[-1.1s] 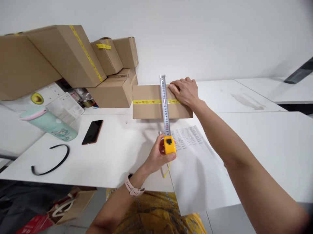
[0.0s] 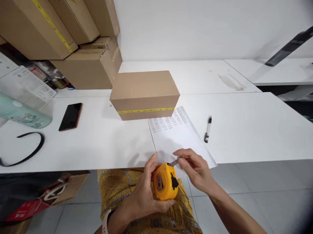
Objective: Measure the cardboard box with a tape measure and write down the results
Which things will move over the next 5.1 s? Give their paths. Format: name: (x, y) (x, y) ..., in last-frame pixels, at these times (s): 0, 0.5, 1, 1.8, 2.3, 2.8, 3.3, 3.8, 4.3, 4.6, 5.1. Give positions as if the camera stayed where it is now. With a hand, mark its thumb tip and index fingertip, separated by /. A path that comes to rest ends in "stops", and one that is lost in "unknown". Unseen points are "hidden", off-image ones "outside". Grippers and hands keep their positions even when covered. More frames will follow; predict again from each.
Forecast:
yellow tape measure: (165, 182) (125, 136) (123, 134) stops
black and white pen: (208, 129) (207, 130) (230, 125) (203, 112) (199, 118) stops
left hand: (170, 202)/(156, 153) (129, 141)/(121, 125) (179, 147)/(178, 137) (185, 150)/(180, 134) (184, 147)/(181, 133) stops
right hand: (178, 160)/(172, 156) (206, 122)/(208, 120) (224, 120)/(224, 114) (180, 114)/(184, 120) (178, 118)/(182, 121) (179, 122)/(183, 125) stops

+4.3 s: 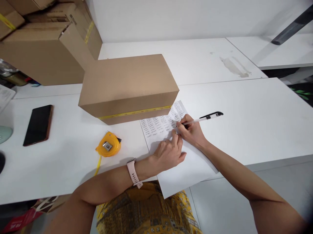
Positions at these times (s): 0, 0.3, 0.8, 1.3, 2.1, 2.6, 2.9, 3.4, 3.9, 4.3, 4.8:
black and white pen: (201, 119) (200, 119) (201, 119) (202, 117) (202, 118) (202, 118) (202, 117) (202, 116) (216, 119) (207, 134) (207, 134)
left hand: (184, 152)/(178, 137) (184, 152)/(178, 136) (184, 152)/(178, 136) (183, 152)/(178, 135) (184, 152)/(178, 135) (184, 152)/(178, 135) (184, 152)/(178, 135) (184, 152)/(178, 135) (183, 152)/(178, 135) (165, 149)/(166, 141) (121, 148)/(111, 133)
right hand: (176, 123)/(182, 127) (176, 124)/(182, 127) (176, 123)/(182, 127) (177, 123)/(184, 126) (178, 123)/(183, 126) (178, 123)/(184, 126) (179, 122)/(184, 125) (179, 123)/(185, 125) (203, 108)/(201, 106) (208, 112)/(201, 102) (223, 107)/(216, 98)

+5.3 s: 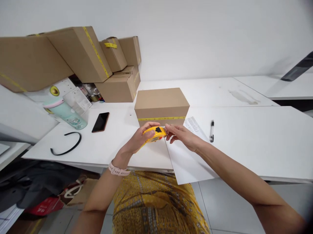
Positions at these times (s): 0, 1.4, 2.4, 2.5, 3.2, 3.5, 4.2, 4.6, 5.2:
cardboard box with yellow tape: (161, 107) (161, 107) (161, 107) (161, 107) (161, 107) (160, 107) (164, 100) stops
yellow tape measure: (155, 134) (127, 98) (169, 126) (168, 126) (161, 126) (135, 123) (161, 137) (165, 144) (169, 148)
left hand: (158, 131)/(160, 126) (129, 90)/(130, 93) (168, 114)/(173, 120) (167, 111)/(172, 118) (161, 121)/(162, 120) (137, 121)/(135, 118) (164, 137)/(164, 129) (168, 142)/(167, 137) (174, 151)/(171, 141)
right hand: (163, 125)/(165, 135) (180, 94)/(182, 99) (160, 82)/(165, 87) (159, 84)/(165, 87) (173, 72)/(171, 80) (186, 100)/(183, 98) (180, 81)/(175, 84) (180, 83)/(171, 77) (179, 84)/(168, 83)

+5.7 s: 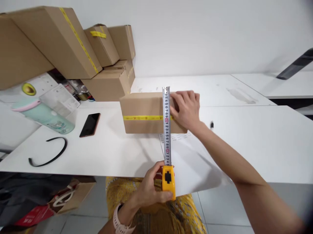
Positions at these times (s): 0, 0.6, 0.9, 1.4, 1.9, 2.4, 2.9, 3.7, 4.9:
cardboard box with yellow tape: (154, 113) (148, 111) stops
yellow tape measure: (168, 183) (176, 197) (176, 179) (150, 145) (145, 145) stops
black and white pen: (212, 125) (212, 125) (212, 125) (213, 135) (230, 132) (214, 126) (212, 126) (210, 127) (210, 126)
left hand: (173, 198)/(171, 168) (178, 217)/(180, 182) (178, 194)/(169, 156) (150, 149)/(152, 138) (202, 162)/(195, 144) (200, 163)/(193, 146) (199, 162)/(193, 146) stops
right hand: (168, 104)/(168, 97) (224, 128)/(215, 136) (183, 165)/(184, 174) (209, 130)/(209, 126) (218, 121)/(218, 126) (194, 127)/(195, 132) (193, 131)/(198, 135) stops

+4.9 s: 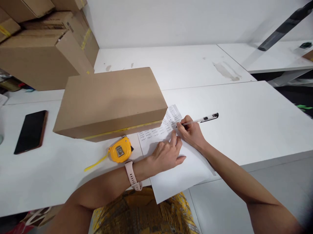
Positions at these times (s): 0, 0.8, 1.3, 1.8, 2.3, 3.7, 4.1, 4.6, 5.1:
yellow tape measure: (120, 150) (120, 150) (120, 150) (120, 150) (120, 150) (120, 150) (120, 150) (120, 150) (112, 151)
black and white pen: (198, 121) (198, 120) (198, 120) (198, 120) (199, 119) (199, 119) (200, 119) (211, 119) (193, 126)
left hand: (184, 156)/(177, 139) (184, 156)/(178, 138) (184, 156)/(178, 138) (184, 156)/(177, 138) (183, 157)/(177, 139) (184, 157)/(177, 138) (184, 156)/(178, 138) (183, 157)/(178, 138) (142, 153)/(141, 143)
right hand: (177, 124)/(182, 127) (177, 124)/(182, 127) (177, 124)/(183, 127) (178, 124)/(183, 127) (179, 124)/(183, 126) (179, 122)/(184, 126) (179, 123)/(185, 127) (190, 114)/(190, 116) (203, 114)/(197, 106)

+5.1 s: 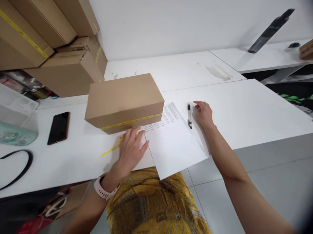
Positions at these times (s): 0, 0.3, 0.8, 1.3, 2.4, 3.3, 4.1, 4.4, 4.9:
cardboard box with yellow tape: (125, 103) (125, 103) (125, 103) (125, 103) (125, 103) (125, 103) (125, 108) (124, 97) (123, 90)
yellow tape measure: (122, 140) (133, 136) (145, 129) (82, 91) (70, 101) (144, 129) (88, 139) (71, 114) (135, 140)
left hand: (147, 140)/(145, 133) (136, 143)/(132, 131) (147, 138)/(146, 122) (71, 87)/(84, 88) (58, 96)/(68, 96) (134, 130)/(141, 132) (77, 141)/(84, 134) (52, 112)/(68, 107) (137, 146)/(135, 132)
right hand: (198, 109)/(192, 103) (204, 109)/(202, 106) (157, 122)/(157, 131) (151, 73)/(155, 75) (149, 88)/(155, 90) (123, 79)/(129, 80) (152, 99)/(151, 90) (141, 68)/(147, 75) (140, 62)/(131, 59)

